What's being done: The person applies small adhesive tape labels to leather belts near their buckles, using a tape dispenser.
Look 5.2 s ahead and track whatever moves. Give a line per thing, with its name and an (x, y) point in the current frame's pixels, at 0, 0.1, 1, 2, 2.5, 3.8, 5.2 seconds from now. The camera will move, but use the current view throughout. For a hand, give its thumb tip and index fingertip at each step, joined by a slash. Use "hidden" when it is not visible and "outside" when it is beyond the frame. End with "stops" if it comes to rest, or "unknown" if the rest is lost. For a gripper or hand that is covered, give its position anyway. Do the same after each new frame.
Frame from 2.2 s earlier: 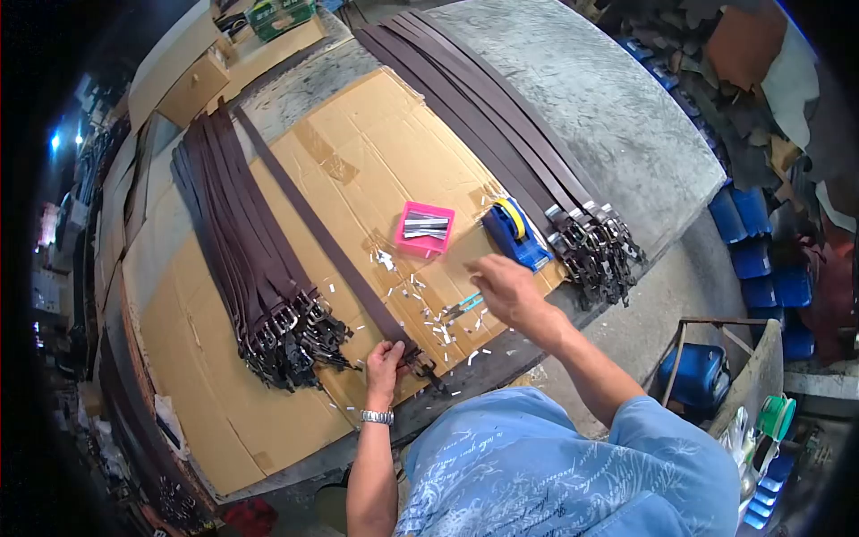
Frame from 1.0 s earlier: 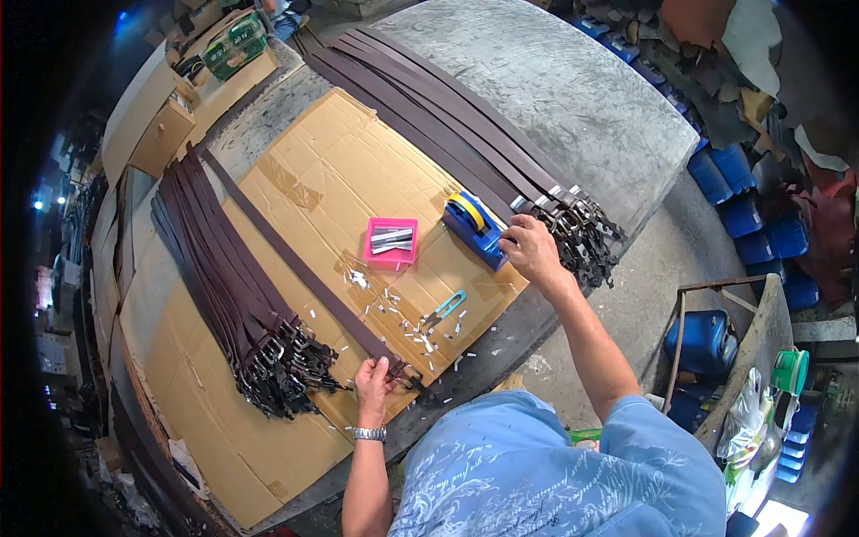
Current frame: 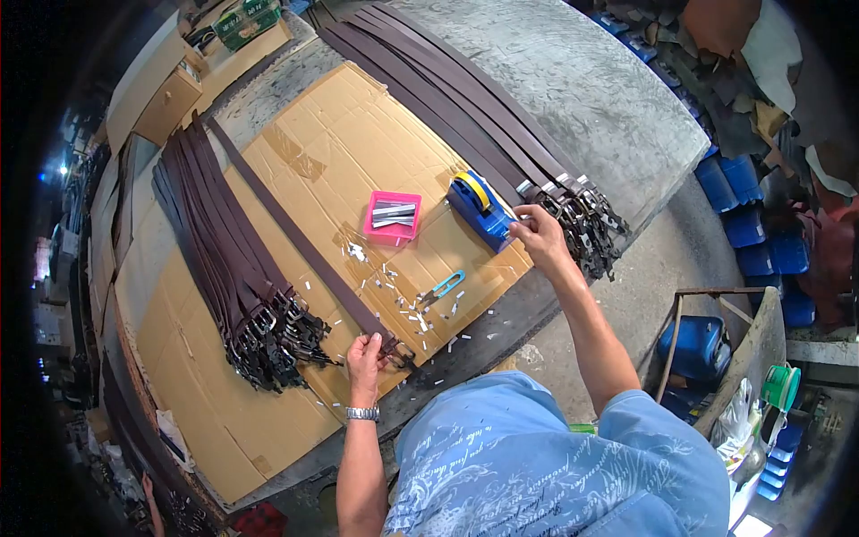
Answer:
brown leather belt with buckle: (301, 244) (301, 244) (295, 246) (295, 249) (291, 262) (282, 277) (286, 278)
small white and grey label strip: hidden hidden hidden (393, 228) (365, 341) (353, 367) (356, 368)
left hand: (375, 334)/(378, 336) (375, 335)/(378, 338) (369, 334)/(375, 336) (372, 340)/(375, 339) (375, 352)/(368, 339) (352, 367)/(355, 363) (357, 370)/(359, 365)
right hand: (513, 225)/(513, 217) (515, 231)/(518, 218) (397, 216)/(393, 210) (395, 230)/(398, 231) (379, 330)/(376, 327) (371, 348)/(370, 345) (373, 349)/(372, 346)

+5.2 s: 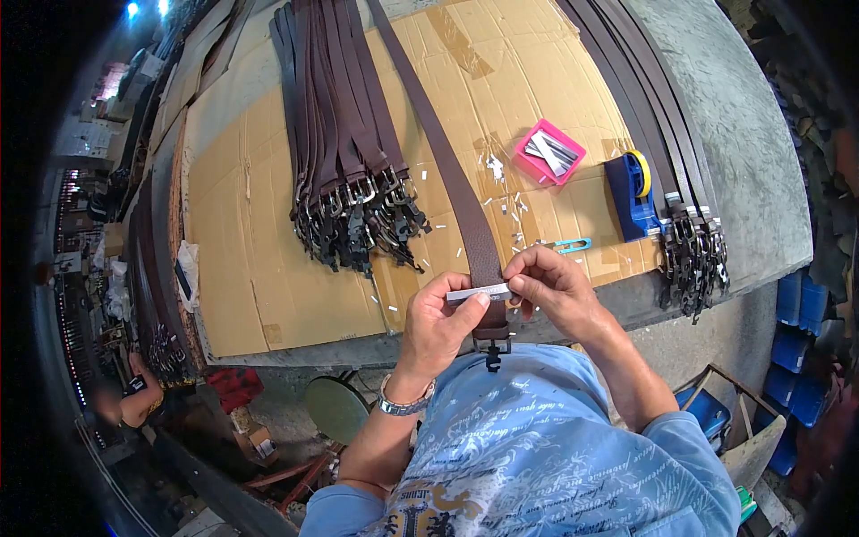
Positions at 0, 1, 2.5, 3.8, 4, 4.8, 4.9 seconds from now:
brown leather belt with buckle: (444, 156) (450, 153) (429, 141) (451, 154) stops
small white and grey label strip: (478, 291) (486, 285) (500, 257) (514, 290) stops
left hand: (481, 295)/(480, 290) (494, 289)/(494, 273) (492, 272)/(500, 277) (501, 296)/(494, 299) (505, 298)/(499, 301) stops
right hand: (510, 280)/(506, 276) (513, 285)/(515, 293) (511, 299)/(506, 277) (534, 291)/(542, 290) (539, 291)/(547, 290) (533, 285)/(537, 293) (531, 287)/(537, 296)

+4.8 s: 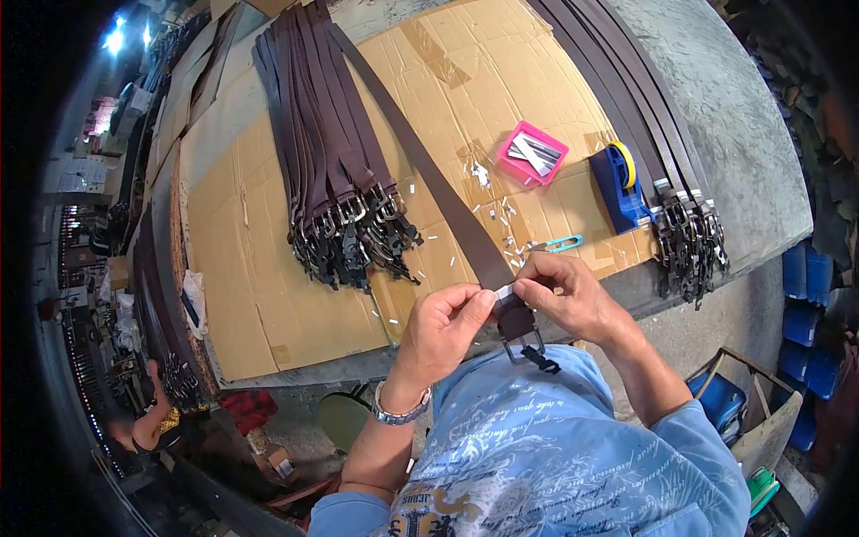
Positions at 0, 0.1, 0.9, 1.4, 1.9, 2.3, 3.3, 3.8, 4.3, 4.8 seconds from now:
brown leather belt with buckle: (427, 166) (427, 169) (431, 169) (431, 170) (428, 169) (434, 171) (430, 129) (440, 128) (419, 145) (417, 145)
small white and grey label strip: (503, 291) (503, 293) (503, 295) (501, 295) (500, 289) (508, 293) (476, 285) (479, 280) (483, 274) (487, 279)
left hand: (492, 297)/(493, 307) (490, 299)/(492, 307) (489, 295)/(494, 307) (485, 294)/(492, 306) (491, 296)/(488, 309) (485, 294)/(476, 287) (475, 287)/(473, 292) (477, 280)/(477, 285) (479, 276)/(483, 279) (484, 282)/(485, 285)
right hand: (517, 288)/(524, 295) (515, 291)/(524, 298) (514, 293)/(525, 301) (512, 293)/(522, 302) (511, 288)/(520, 294) (524, 297)/(530, 296) (668, 222)/(658, 230) (642, 228)/(638, 233) (608, 262)/(607, 257) (535, 285)/(527, 270)

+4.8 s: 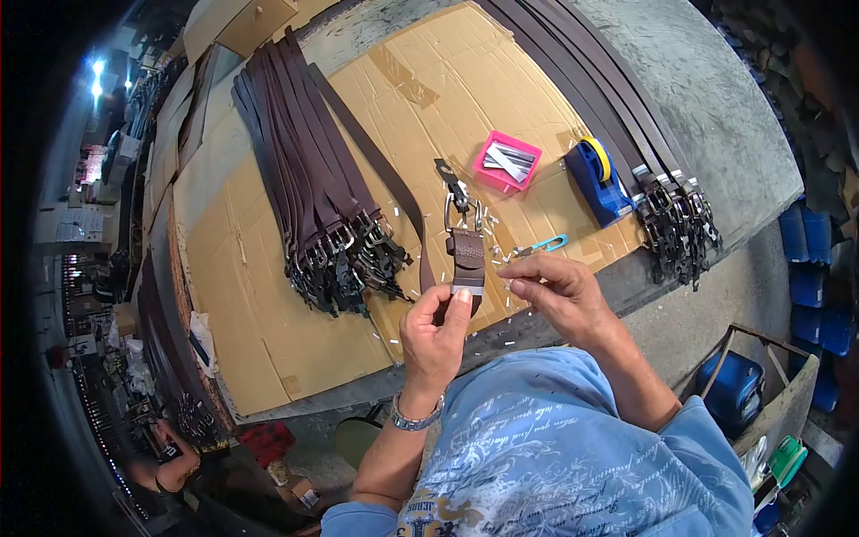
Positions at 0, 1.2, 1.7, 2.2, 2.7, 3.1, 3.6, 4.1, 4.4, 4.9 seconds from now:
brown leather belt with buckle: (385, 170) (381, 174) (380, 175) (385, 176) (389, 169) (390, 167) (408, 164) (399, 146) (404, 147) (409, 150)
small white and grey label strip: (467, 289) (475, 294) (475, 297) (478, 299) (474, 296) (480, 302) (471, 291) (469, 287) (474, 284) (479, 283)
left hand: (464, 292)/(467, 295) (473, 300)/(468, 300) (475, 303)/(470, 302) (480, 306)/(475, 304) (468, 302)/(475, 303) (473, 293)/(474, 308) (477, 293)/(480, 293) (477, 298)/(477, 285) (479, 296)/(480, 282) (491, 298)/(487, 278)
right hand: (513, 289)/(504, 276) (489, 293)/(498, 254) (489, 292)/(503, 258) (490, 295)/(500, 260) (501, 280)/(502, 282) (487, 287)/(490, 298) (616, 227)/(614, 222) (617, 199)/(619, 192) (631, 201)/(630, 198) (642, 224)/(650, 214)

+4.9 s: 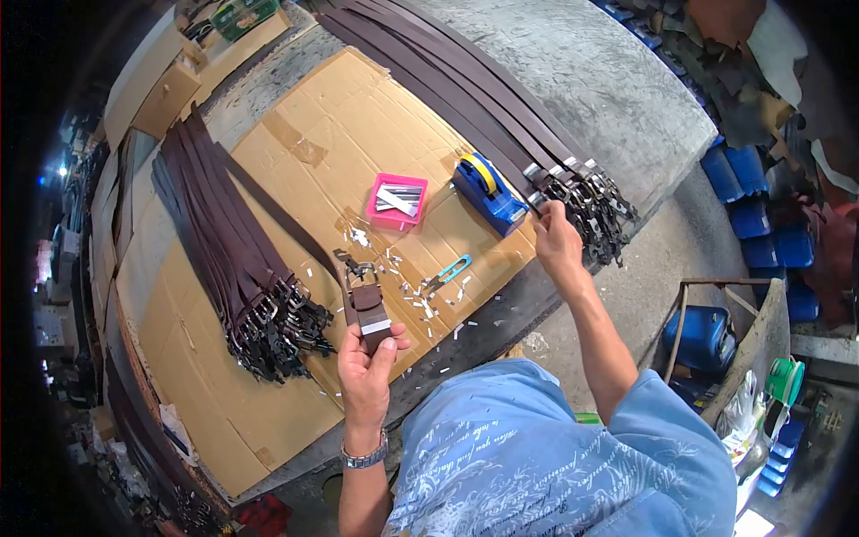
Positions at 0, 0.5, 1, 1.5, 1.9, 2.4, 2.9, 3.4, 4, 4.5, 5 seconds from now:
brown leather belt with buckle: (286, 222) (283, 247) (280, 249) (275, 251) (275, 255) (275, 255) (276, 253) (279, 254) (278, 254) (283, 254) (282, 267)
small white and grey label strip: (376, 326) (381, 327) (366, 330) (375, 337) (380, 344) (382, 345) (382, 344) (380, 343) (377, 348) (388, 354) (384, 352)
left hand: (389, 337)/(383, 319) (408, 346)/(390, 321) (391, 339)/(373, 319) (381, 345)/(380, 327) (385, 349)/(384, 332) (390, 352)/(387, 332) (391, 354)/(388, 333) (371, 344)/(383, 342) (363, 346)/(381, 345) (384, 349)/(390, 349) (368, 370)/(390, 367)
right hand: (539, 222)/(545, 210) (433, 326)/(423, 306) (416, 338)/(408, 306) (402, 334)/(403, 306) (392, 341)/(394, 314) (397, 343)/(397, 317) (399, 344)/(397, 318) (405, 338)/(412, 310) (393, 334)/(392, 339) (402, 332)/(396, 337) (421, 345)/(411, 318)

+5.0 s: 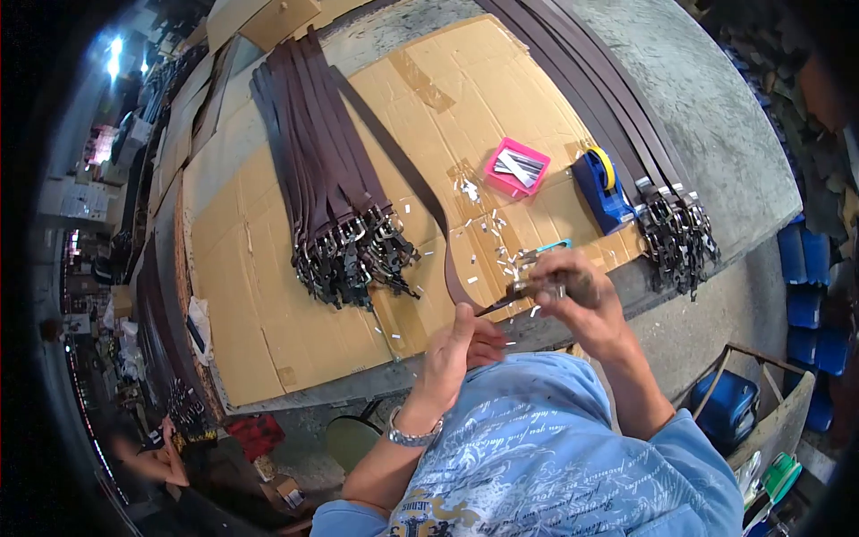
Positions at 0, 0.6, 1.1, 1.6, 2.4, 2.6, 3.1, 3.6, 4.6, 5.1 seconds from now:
brown leather belt with buckle: (416, 181) (402, 193) (401, 193) (355, 183) (339, 174) (335, 175) (314, 182) (348, 183) (629, 143) (667, 76)
small white and grey label strip: (492, 297) (494, 291) (486, 291) (451, 286) hidden hidden hidden hidden hidden (719, 213)
left hand: (468, 311)/(481, 317) (477, 280)/(501, 277) (478, 289)/(500, 285) (427, 281)/(460, 277) (460, 306)/(478, 309) (460, 310)/(471, 315) (443, 313)/(456, 307) (455, 311)/(476, 304) outside outside
right hand: (539, 298)/(536, 270) (522, 335)/(521, 325) (506, 328)/(507, 322) (505, 307)/(501, 305) (439, 251)/(443, 278) (438, 257)/(446, 286) (410, 265)/(434, 281) (470, 318)/(477, 302) (688, 378)/(681, 379) (724, 216)/(717, 208)

